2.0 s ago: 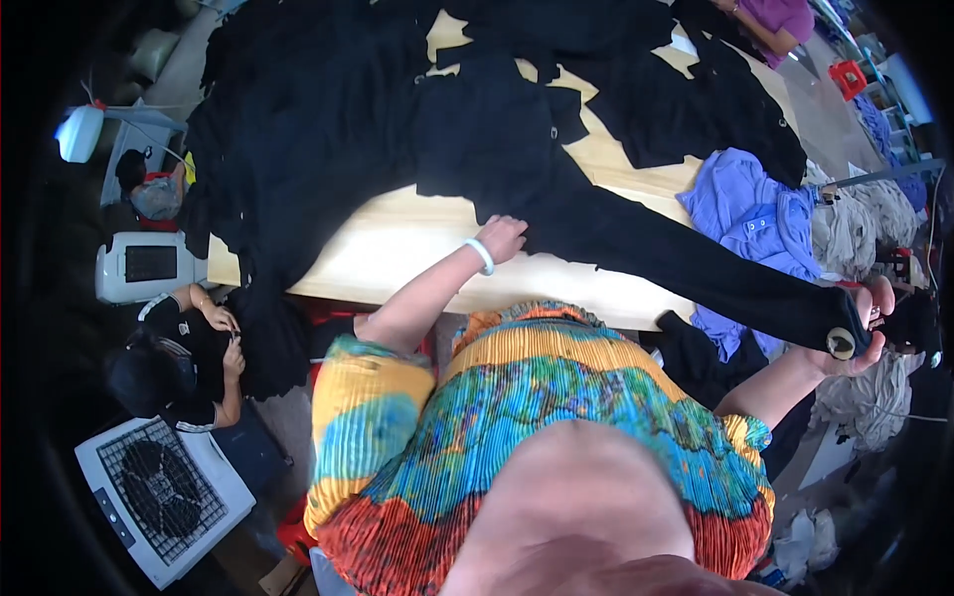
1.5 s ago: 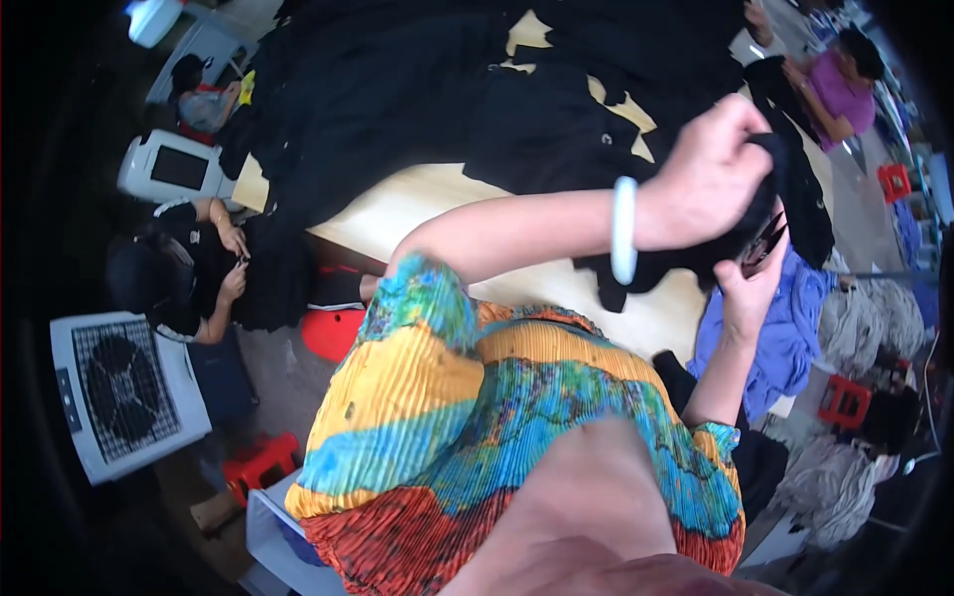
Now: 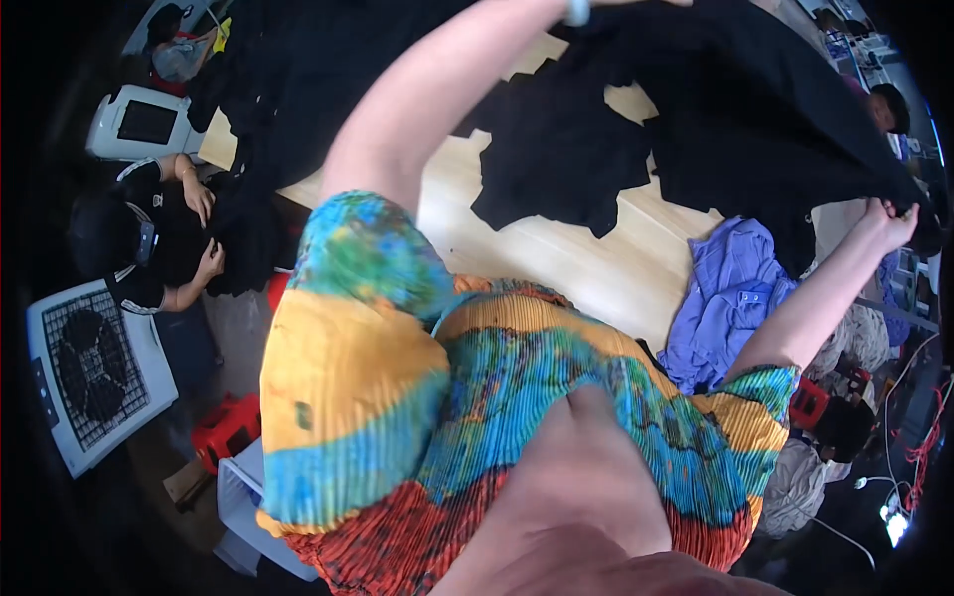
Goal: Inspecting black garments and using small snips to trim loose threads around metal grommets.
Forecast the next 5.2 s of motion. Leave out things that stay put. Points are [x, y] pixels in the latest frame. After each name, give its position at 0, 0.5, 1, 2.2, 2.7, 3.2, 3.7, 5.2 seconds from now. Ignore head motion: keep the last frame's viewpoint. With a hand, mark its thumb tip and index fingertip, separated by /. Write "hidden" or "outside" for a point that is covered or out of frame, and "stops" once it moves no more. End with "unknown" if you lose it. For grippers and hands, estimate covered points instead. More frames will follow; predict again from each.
small metal thread snips: hidden [649, 182] hidden [587, 145] hidden hidden hidden [623, 129]
black buttoned garment: [715, 119] [628, 143] [654, 88] [658, 169] stops
black buttoned garment: [320, 82] [320, 82] [320, 82] [382, 43] [380, 97] [424, 80] [570, 137] [292, 198]
left hand: outside [522, 149]/[500, 133] [736, 131]/[735, 96] [420, 121]/[432, 110] [448, 200]/[460, 188] [423, 85]/[442, 74] outside [463, 171]/[491, 147]
right hand: [912, 202]/[906, 204] [652, 173]/[647, 179] [770, 125]/[742, 105] [573, 145]/[575, 150] [523, 156]/[497, 124] [594, 115]/[604, 100] [714, 188]/[730, 154] [595, 131]/[563, 135]

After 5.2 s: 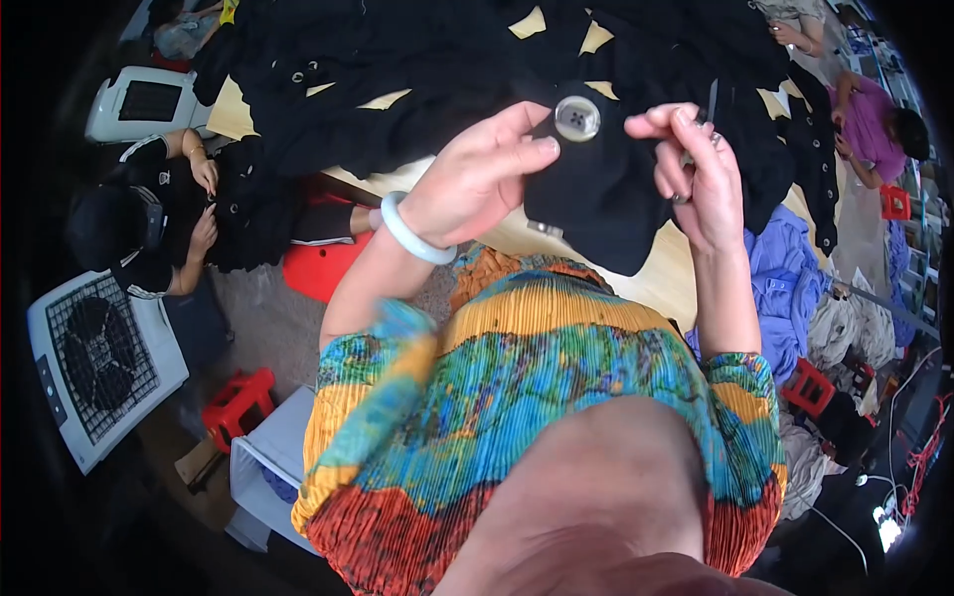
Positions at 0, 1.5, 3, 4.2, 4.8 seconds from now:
small metal thread snips: [710, 119] [660, 158] [639, 181] [611, 179] [611, 174]
black buttoned garment: [581, 171] [588, 172] [581, 165] [572, 157] [567, 155]
left hand: [549, 143]/[576, 120] [584, 181]/[584, 140] [584, 167]/[589, 170] [578, 168]/[589, 166] [571, 178]/[566, 170]
right hand: [681, 117]/[648, 116] [630, 166]/[619, 158] [631, 172]/[627, 164] [598, 188]/[601, 186] [587, 184]/[584, 188]

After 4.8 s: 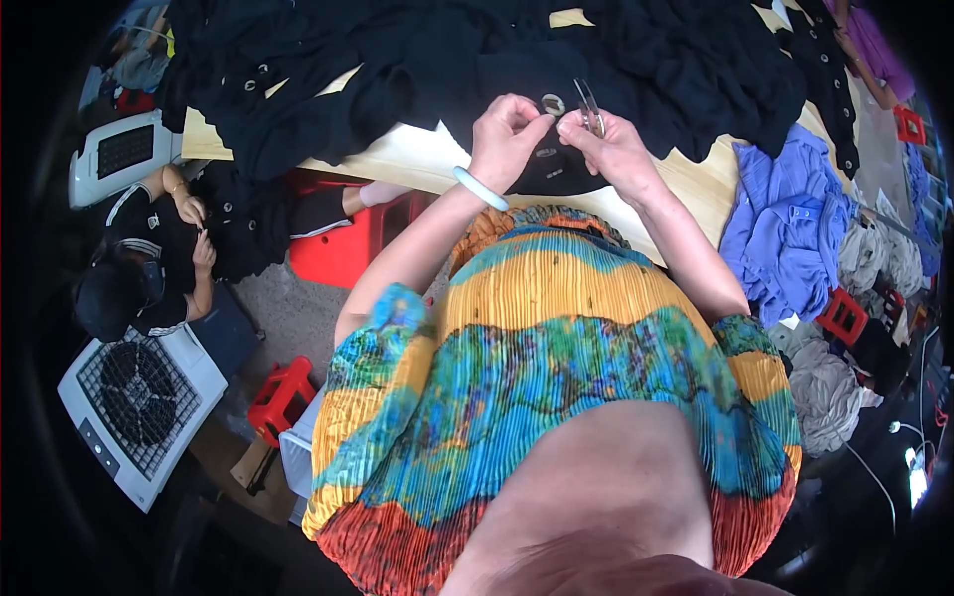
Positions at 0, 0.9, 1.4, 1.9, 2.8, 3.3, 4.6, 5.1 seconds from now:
small metal thread snips: [590, 110] [574, 138] [562, 133] [611, 91] [647, 60] [603, 93] [592, 125] [593, 127]
black buttoned garment: [537, 97] [536, 97] [535, 98] [556, 113] [571, 117] [556, 119] [540, 95] [538, 92]
left hand: [547, 121]/[540, 113] [543, 117]/[546, 119] [546, 130]/[542, 139] [499, 106]/[501, 111] [546, 116]/[558, 90] [537, 100]/[547, 99] [523, 100]/[536, 79] [526, 99]/[538, 80]
right hand: [564, 125]/[562, 131] [579, 125]/[568, 147] [568, 125]/[561, 143] [592, 105]/[586, 89] [617, 59]/[624, 53] [584, 108]/[584, 73] [576, 133]/[584, 115] [572, 131]/[580, 115]

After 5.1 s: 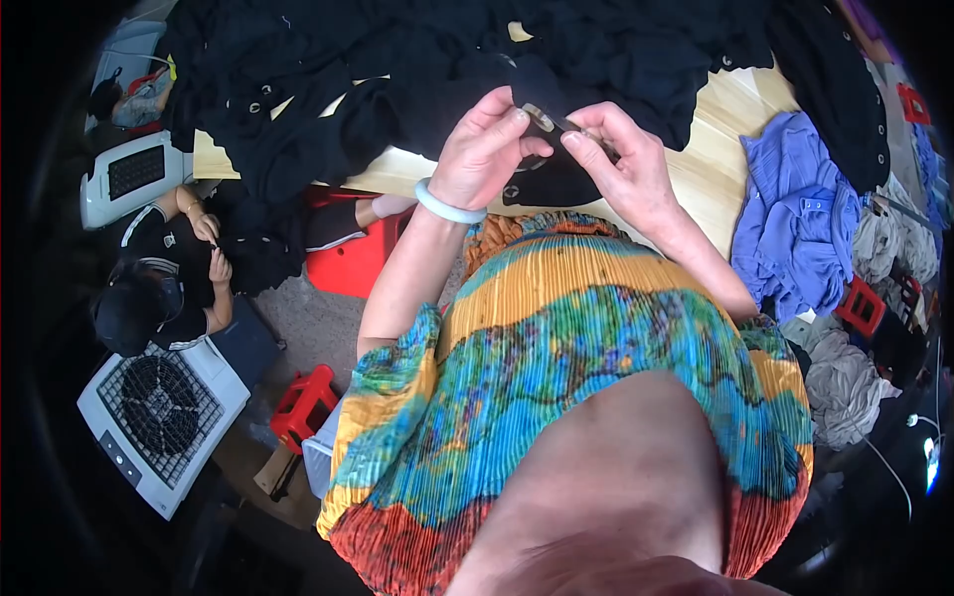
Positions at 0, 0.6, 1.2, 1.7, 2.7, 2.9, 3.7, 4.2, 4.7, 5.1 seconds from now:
small metal thread snips: [587, 136] [607, 111] [596, 89] [592, 108] [581, 119] [587, 110] [578, 91] [582, 84] [592, 84] [613, 76]
black buttoned garment: [529, 104] [538, 112] [535, 118] [540, 123] [542, 128] [542, 128] [550, 131] [548, 127] [548, 127] [537, 123]
left hand: [519, 113]/[528, 93] [525, 113]/[533, 96] [527, 105]/[541, 90] [518, 101]/[524, 92] [517, 107]/[524, 96] [514, 105]/[524, 94] [538, 123]/[535, 88] [540, 104]/[535, 90] [520, 93]/[525, 93] [477, 90]/[481, 99]
right hand: [567, 141]/[574, 124] [568, 136]/[579, 69] [572, 109]/[571, 86] [587, 125]/[594, 94] [571, 127]/[579, 109] [577, 124]/[584, 103] [555, 118]/[555, 72] [552, 109]/[561, 82] [564, 109]/[570, 79] [586, 92]/[588, 70]

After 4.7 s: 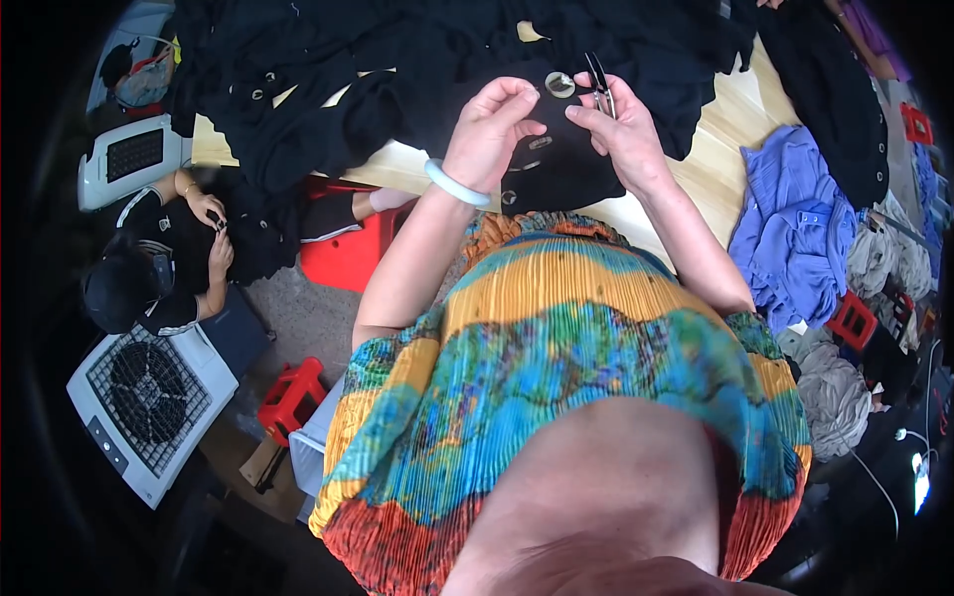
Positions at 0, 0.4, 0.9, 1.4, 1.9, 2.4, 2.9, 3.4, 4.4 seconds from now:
small metal thread snips: [601, 86] [622, 80] [649, 41] [647, 68] [597, 68] [596, 74] [602, 71] [616, 80] [597, 109]
black buttoned garment: [555, 127] [544, 122] [573, 110] [562, 108] [552, 118] [548, 120] [556, 122] [559, 122] [540, 100]
left hand: [529, 91]/[534, 91] [485, 86]/[489, 95] [548, 114]/[560, 104] [527, 102]/[543, 80] [521, 101]/[535, 77] [544, 102]/[538, 69] [522, 81]/[545, 92] [531, 91]/[555, 95] [541, 105]/[552, 95]
right hand: [571, 109]/[579, 80] [595, 94]/[597, 72] [616, 45]/[619, 27] [616, 82]/[618, 48] [568, 105]/[567, 62] [559, 107]/[566, 68] [569, 97]/[573, 66] [585, 96]/[595, 55] [583, 114]/[588, 66]

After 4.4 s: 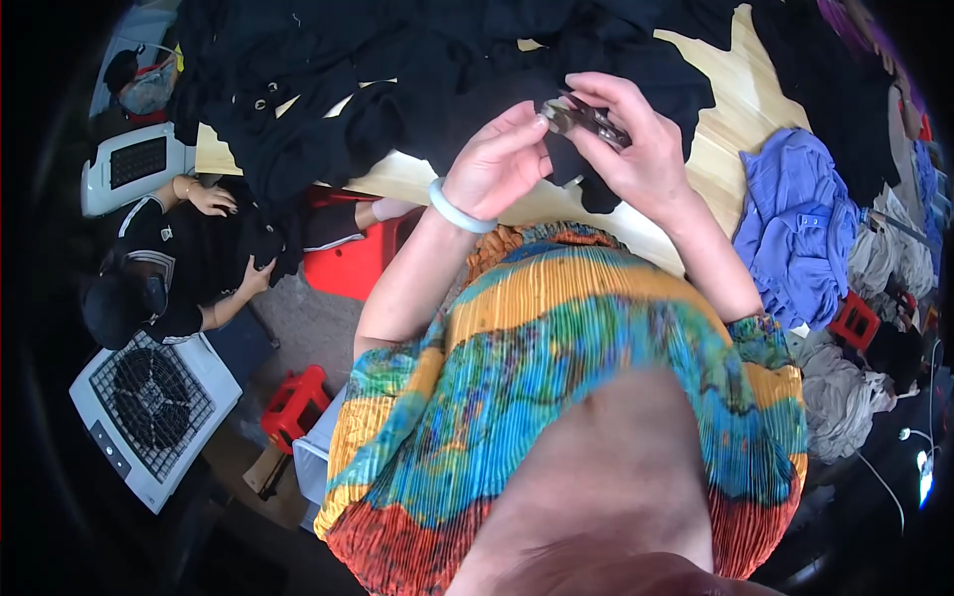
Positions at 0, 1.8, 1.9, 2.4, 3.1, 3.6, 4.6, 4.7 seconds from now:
small metal thread snips: [593, 121] [592, 142] [591, 133] [609, 120] [638, 67] [650, 131] [634, 107] [631, 107]
black buttoned garment: [537, 112] [512, 95] [513, 94] [544, 113] [571, 131] [561, 124] [549, 113] [548, 113]
left hand: [538, 117]/[548, 107] [522, 123]/[540, 93] [522, 123]/[540, 93] [545, 100]/[564, 96] [553, 139]/[583, 111] [580, 136]/[588, 102] [590, 126]/[593, 119] [575, 111]/[581, 106]
right hand: [579, 126]/[583, 79] [567, 149]/[576, 131] [574, 144]/[581, 130] [570, 124]/[581, 81] [610, 65]/[617, 44] [606, 145]/[631, 96] [603, 121]/[611, 96] [616, 122]/[620, 103]

